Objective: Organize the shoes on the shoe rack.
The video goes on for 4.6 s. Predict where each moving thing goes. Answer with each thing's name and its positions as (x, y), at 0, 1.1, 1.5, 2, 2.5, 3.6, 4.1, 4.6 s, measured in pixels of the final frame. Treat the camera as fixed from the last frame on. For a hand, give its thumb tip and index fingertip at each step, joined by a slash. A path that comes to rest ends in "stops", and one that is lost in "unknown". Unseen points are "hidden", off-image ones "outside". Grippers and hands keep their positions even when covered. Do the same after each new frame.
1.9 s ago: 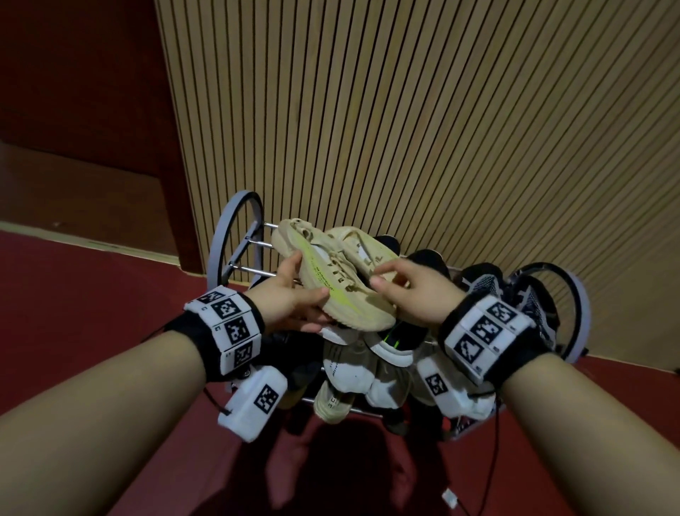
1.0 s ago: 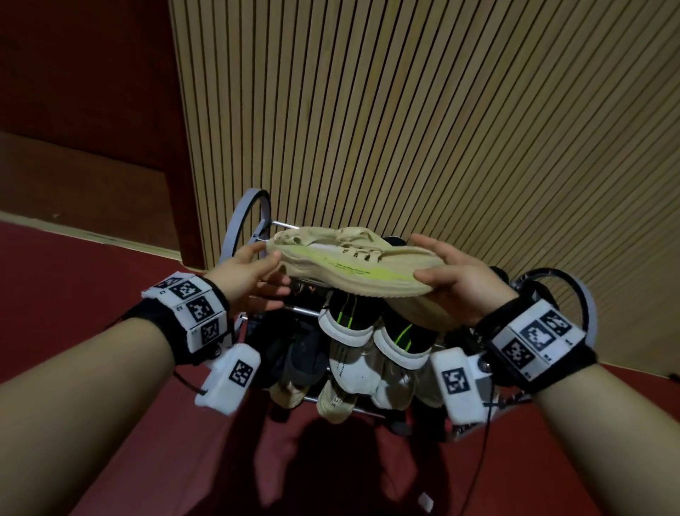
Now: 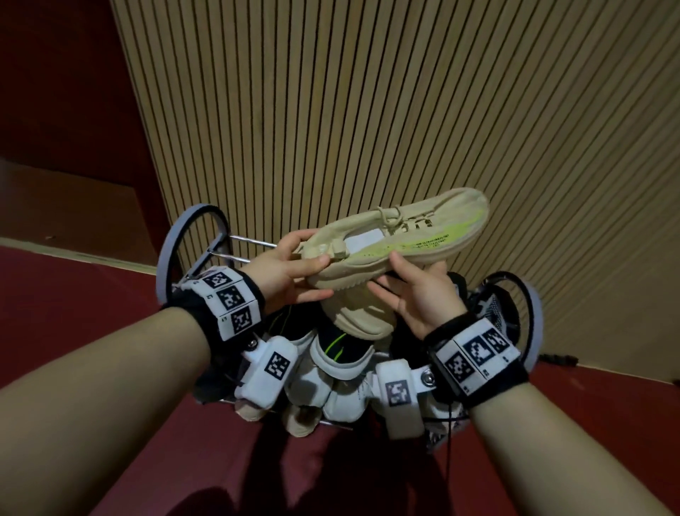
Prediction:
beige sneaker with lime stripe: (391, 236) (384, 282) (388, 277) (395, 278) (358, 235) (283, 261) (285, 274) (247, 287)
beige sneaker with lime stripe: (357, 309) (314, 279) (303, 275) (309, 277) (253, 257) (220, 276) (213, 267) (193, 266)
left hand: (328, 261)/(329, 236) (296, 248)/(281, 239) (281, 267)/(287, 243) (274, 289)/(295, 252) (230, 282)/(213, 242) (218, 324)/(185, 272) (219, 311)/(180, 287) (181, 354)/(195, 277)
right hand: (388, 254)/(404, 241) (401, 274)/(416, 242) (395, 276)/(421, 249) (405, 274)/(414, 246) (370, 232)/(371, 210) (291, 257)/(293, 235) (285, 276)/(296, 250) (246, 292)/(246, 281)

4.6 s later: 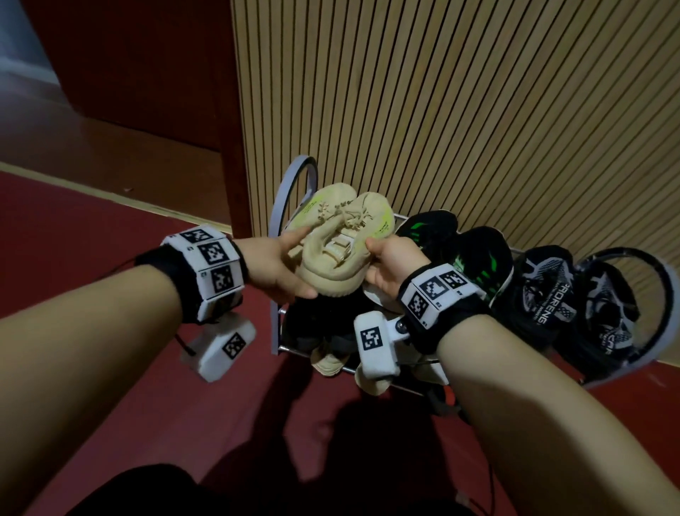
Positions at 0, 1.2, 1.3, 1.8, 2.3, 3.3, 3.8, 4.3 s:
beige sneaker with lime stripe: (346, 243) (356, 241) (355, 236) (358, 234) (361, 231) (367, 228) (367, 228) (363, 239)
left hand: (310, 298)/(311, 225) (348, 285)/(330, 250) (338, 291)/(329, 246) (310, 277)/(314, 241) (308, 272)/(302, 242) (395, 316)/(413, 249) (416, 318)/(430, 263) (313, 272)/(314, 241)
right hand: (364, 244)/(357, 235) (360, 247)/(356, 226) (334, 263)/(347, 238) (320, 286)/(335, 227) (322, 273)/(327, 228) (432, 336)/(438, 268) (452, 333)/(454, 267) (328, 310)/(340, 241)

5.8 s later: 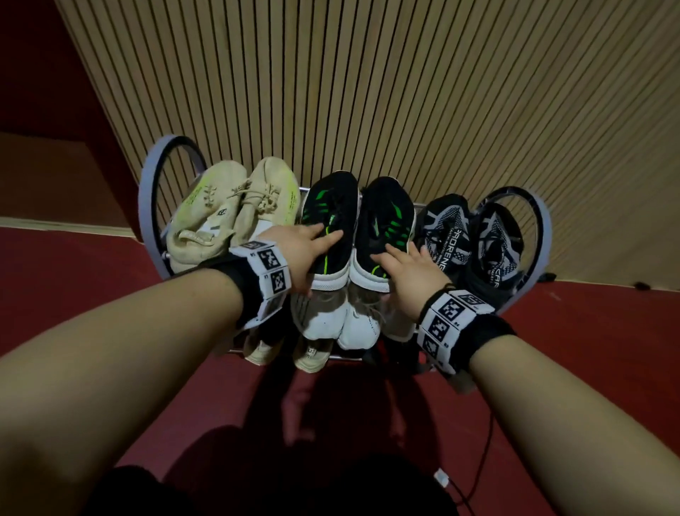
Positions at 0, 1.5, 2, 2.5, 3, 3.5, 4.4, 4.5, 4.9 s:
left hand: (316, 288)/(344, 223) (446, 265)/(440, 251) (448, 307)/(456, 235) (460, 292)/(454, 255) (438, 306)/(453, 247) (451, 307)/(452, 257) (401, 285)/(393, 220) (349, 295)/(354, 224) (317, 293)/(325, 236)
right hand: (383, 293)/(370, 247) (478, 294)/(481, 267) (465, 306)/(486, 245) (480, 311)/(480, 265) (477, 317)/(491, 251) (489, 316)/(486, 268) (451, 269)/(462, 229) (399, 278)/(408, 220) (362, 290)/(364, 231)

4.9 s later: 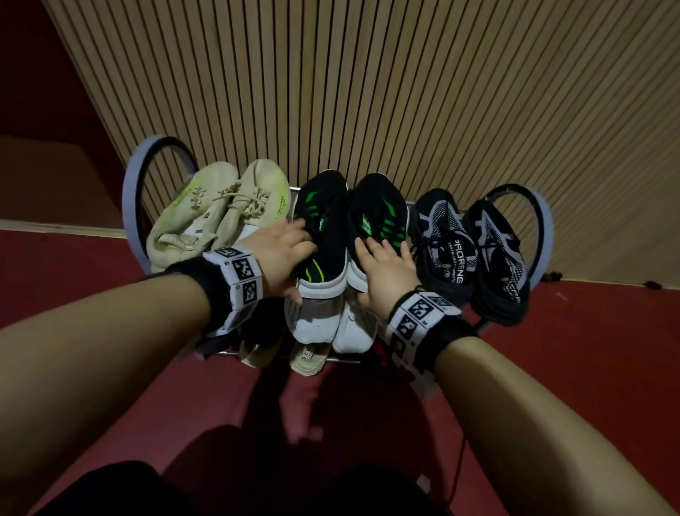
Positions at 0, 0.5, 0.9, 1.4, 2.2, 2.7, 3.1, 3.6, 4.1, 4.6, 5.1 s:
beige sneaker with lime stripe: (191, 215) (191, 215) (196, 201) (198, 213) (189, 219) stops
left hand: (307, 297)/(317, 238) (319, 302)/(324, 238) (219, 290)/(210, 204) (194, 276)/(181, 245) (302, 288)/(296, 208) (327, 300)/(351, 232) (311, 297)/(331, 231) (328, 302)/(327, 233) (362, 283)/(350, 221) (452, 310)/(457, 236) (452, 307)/(445, 274)
right hand: (356, 293)/(358, 233) (367, 293)/(358, 235) (283, 280)/(276, 205) (221, 285)/(243, 233) (325, 264)/(350, 201) (364, 304)/(369, 232) (349, 295)/(350, 236) (357, 296)/(354, 242) (371, 285)/(383, 218) (481, 316)/(499, 249) (486, 321)/(472, 265)

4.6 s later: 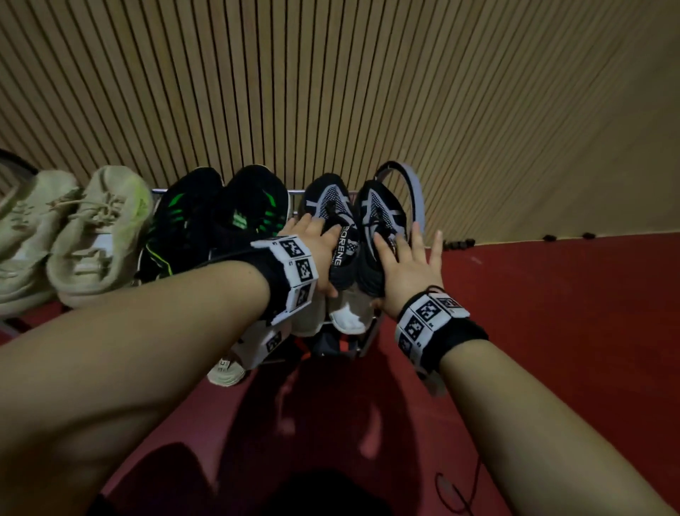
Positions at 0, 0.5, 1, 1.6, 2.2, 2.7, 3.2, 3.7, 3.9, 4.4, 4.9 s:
left hand: (338, 292)/(337, 218) (340, 289)/(332, 257) (349, 287)/(332, 243) (356, 282)/(332, 217) (331, 299)/(312, 231) (272, 398)/(279, 340) (194, 373)/(183, 326) (145, 367)/(132, 314) (103, 374)/(86, 316) (67, 364)/(88, 323) (83, 368)/(94, 318)
right hand: (370, 293)/(377, 225) (376, 298)/(357, 245) (383, 296)/(356, 246) (359, 286)/(376, 221) (352, 297)/(366, 235) (324, 390)/(330, 331) (265, 356)/(287, 317) (174, 359)/(180, 307) (125, 381)/(129, 310) (117, 361)/(120, 312) (119, 358)/(151, 294)

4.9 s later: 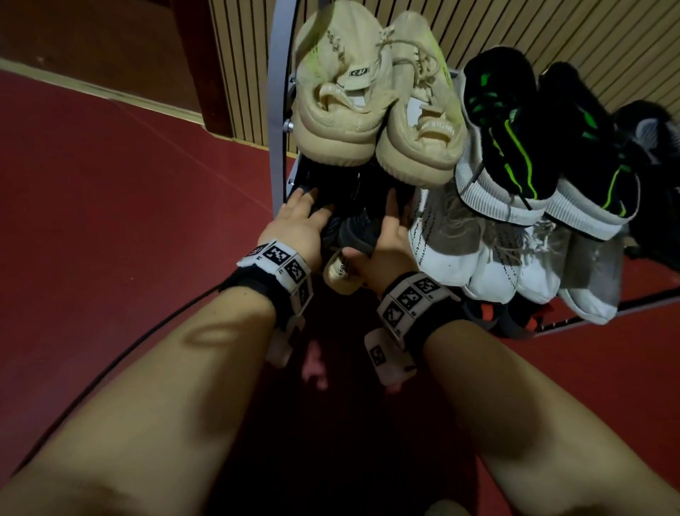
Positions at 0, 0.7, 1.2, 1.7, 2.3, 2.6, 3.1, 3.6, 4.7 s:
white knit sneaker with black dashes: (495, 262) (495, 262) (495, 262) (495, 254) (500, 249) (495, 255) (498, 255) (533, 258) (594, 317)
white knit sneaker with black dashes: (447, 239) (447, 239) (447, 239) (458, 244) (450, 242) (455, 244) (449, 241) (440, 240) (457, 253)
left hand: (313, 246)/(331, 197) (351, 246)/(344, 196) (431, 293)/(427, 254) (433, 286)/(434, 248) (415, 280)/(416, 256) (448, 286)/(424, 234) (445, 279)/(421, 224) (420, 273)/(402, 218) (441, 256)/(408, 245)
right hand: (346, 249)/(393, 191) (369, 266)/(395, 220) (506, 316)/(513, 319) (487, 283)/(479, 282) (464, 260)/(490, 274) (483, 277)/(500, 279) (488, 287)/(516, 267) (550, 294)/(551, 264) outside/(665, 343)

